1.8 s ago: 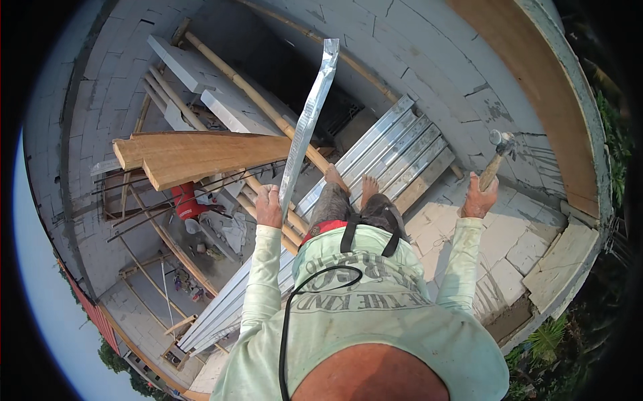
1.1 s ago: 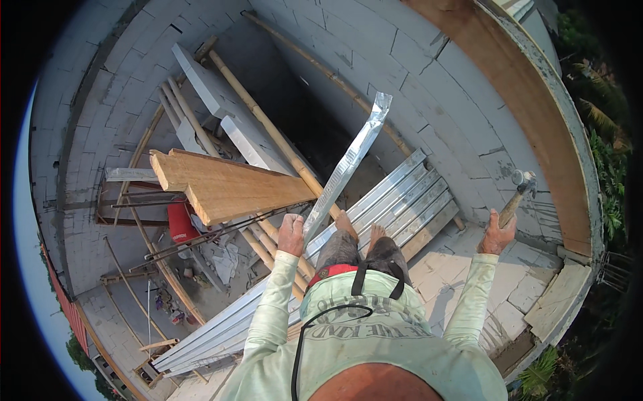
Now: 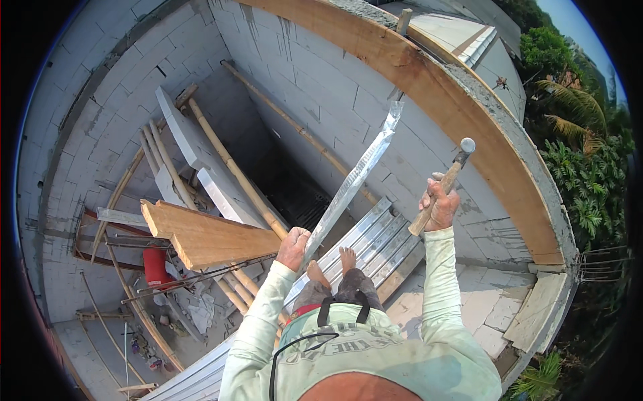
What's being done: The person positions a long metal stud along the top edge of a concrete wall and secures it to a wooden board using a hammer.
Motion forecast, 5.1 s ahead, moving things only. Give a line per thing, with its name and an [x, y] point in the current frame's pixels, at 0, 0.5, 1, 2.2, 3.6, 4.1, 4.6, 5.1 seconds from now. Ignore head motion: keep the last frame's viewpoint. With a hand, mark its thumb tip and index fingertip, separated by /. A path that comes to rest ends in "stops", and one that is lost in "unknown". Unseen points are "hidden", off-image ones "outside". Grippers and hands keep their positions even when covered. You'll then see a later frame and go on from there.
long silver metal stud: [321, 231] [345, 244] [337, 255] hidden [194, 84] [202, 96] [213, 91] [255, 64]
claw hammer with wooden handle: [446, 181] [423, 189] [411, 186] [447, 105] [456, 52] [453, 48] [461, 52] [448, 50]
left hand: [309, 230]/[310, 235] [335, 245]/[339, 242] [326, 246]/[329, 252] unknown
right hand: [433, 180]/[438, 174] [417, 185]/[406, 166] [411, 185]/[402, 165] [431, 101]/[438, 98] [441, 49]/[445, 47] [438, 47]/[442, 49] [445, 50]/[450, 50] [435, 52]/[444, 51]

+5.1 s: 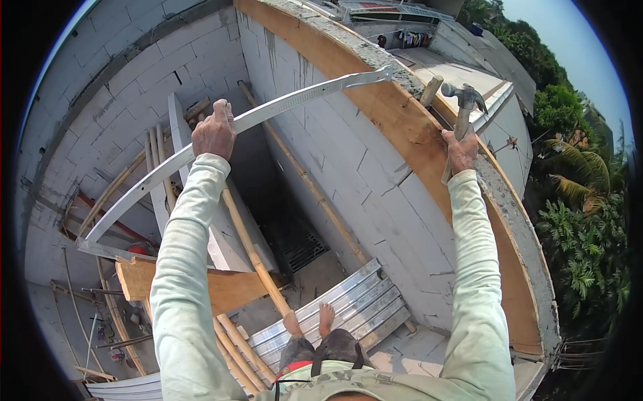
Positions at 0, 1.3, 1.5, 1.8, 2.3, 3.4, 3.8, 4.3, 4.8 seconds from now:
long silver metal stud: [239, 124] [256, 107] [249, 112] [220, 130] [212, 133] [225, 126] [225, 128] [227, 132] [225, 135]
claw hammer with wooden handle: [461, 126] [460, 127] [448, 125] [461, 125] [452, 124] [456, 125] stops
left hand: [229, 104]/[222, 106] [250, 88]/[244, 90] [249, 95]/[244, 99] [259, 100]/[256, 100] [253, 91]/[246, 92] [271, 90]/[264, 89] [271, 95]/[267, 91] [274, 100]/[270, 95] [272, 101]/[267, 97]

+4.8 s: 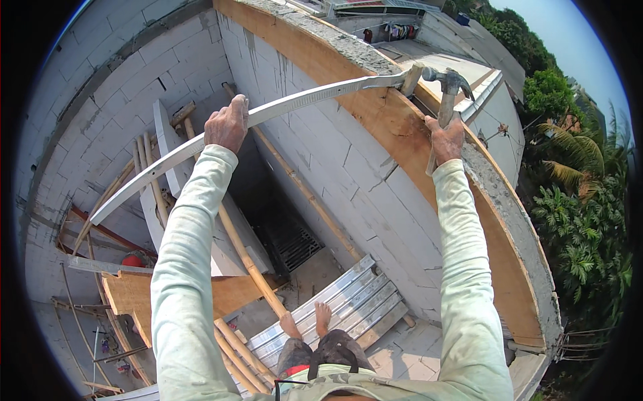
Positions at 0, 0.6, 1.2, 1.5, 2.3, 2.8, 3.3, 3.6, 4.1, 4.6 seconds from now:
long silver metal stud: [201, 141] [197, 144] [200, 142] [199, 141] [161, 162] [143, 175] [167, 154] [163, 157] [172, 160] [171, 165]
claw hammer with wooden handle: [445, 112] [450, 114] [454, 103] [451, 104] [456, 109] [457, 102] [447, 105] [452, 107] [449, 107] [438, 101]
left hand: [247, 102]/[241, 98] [248, 102]/[243, 98] [247, 107]/[244, 99] [249, 101]/[244, 96] [227, 112]/[221, 107] [237, 111]/[229, 104] [221, 102]/[218, 95] [227, 95]/[219, 90] [236, 105]/[230, 98] [236, 113]/[232, 106]
right hand: [430, 116]/[442, 117] [436, 110]/[447, 115] [438, 102]/[447, 106] [436, 96]/[441, 102] [443, 98]/[443, 97] [438, 98]/[438, 100] [427, 98]/[431, 101] [435, 101]/[441, 105] [432, 101]/[438, 104] [424, 94]/[430, 98]

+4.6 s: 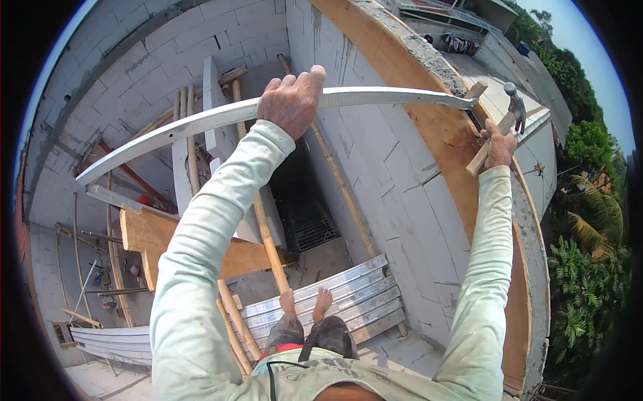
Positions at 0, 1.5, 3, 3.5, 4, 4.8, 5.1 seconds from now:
long silver metal stud: [241, 110] [268, 116] [323, 105] [321, 104] [332, 99] [301, 100] [294, 101]
claw hammer with wooden handle: [500, 129] [499, 121] [493, 114] [486, 111] stops
left hand: [322, 81]/[320, 73] [335, 88]/[334, 81] [446, 117]/[449, 111] [482, 101]/[486, 96] [479, 105]/[484, 101] [485, 106]/[487, 100] [487, 106]/[487, 102]
right hand: [490, 119]/[493, 125] [489, 107]/[492, 113] [482, 105]/[485, 107] [479, 106]/[481, 108] [482, 102]/[480, 104] stops

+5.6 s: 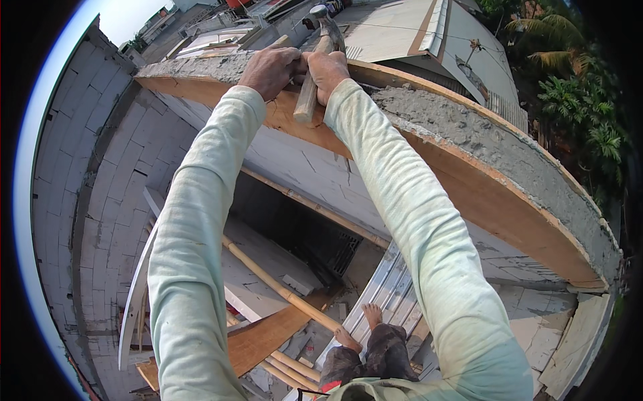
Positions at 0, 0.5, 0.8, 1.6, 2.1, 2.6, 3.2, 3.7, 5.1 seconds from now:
long silver metal stud: [152, 241] [146, 246] [147, 243] [136, 278] [135, 281] [135, 281] [135, 283] [136, 281] [147, 250]
left hand: [296, 61]/[295, 57] [290, 62]/[293, 57] [300, 60]/[297, 57] [303, 59]/[297, 55] [300, 60]/[296, 55] [299, 57]/[299, 53] [295, 50]/[297, 45] [301, 43]/[303, 36] [298, 58]/[298, 51]

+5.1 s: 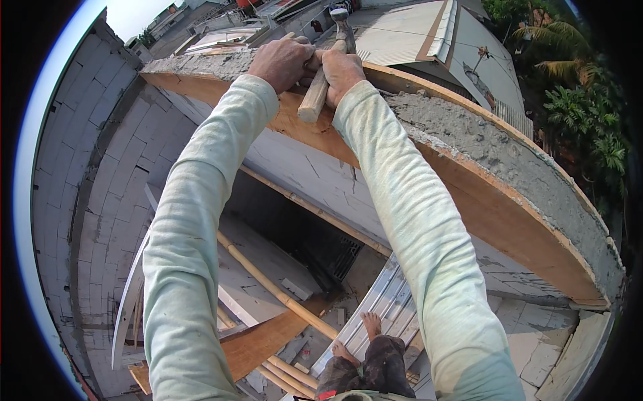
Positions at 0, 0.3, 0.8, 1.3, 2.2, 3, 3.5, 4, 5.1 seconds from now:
long silver metal stud: [141, 256] [146, 254] [138, 268] [136, 272] [130, 295] [125, 322] [124, 351] [124, 357] [175, 229]
claw hammer with wooden handle: [333, 58] [344, 65] [361, 86] [356, 89] [340, 90] [344, 96] [362, 96] [370, 95] [403, 82]
left hand: [305, 59]/[306, 52] [311, 61]/[309, 54] [309, 59]/[310, 51] [310, 58]/[308, 52] [313, 55]/[314, 53] [305, 53]/[309, 54] [305, 54]/[312, 52] [317, 55]/[317, 52] [328, 67]/[334, 60]
right hand: [309, 54]/[313, 55] [327, 59]/[329, 58] [344, 84]/[368, 77] [335, 92]/[366, 78] [330, 85]/[335, 87] [332, 83]/[336, 88] [354, 87]/[361, 90] [357, 86]/[369, 88] [375, 74]/[383, 74]

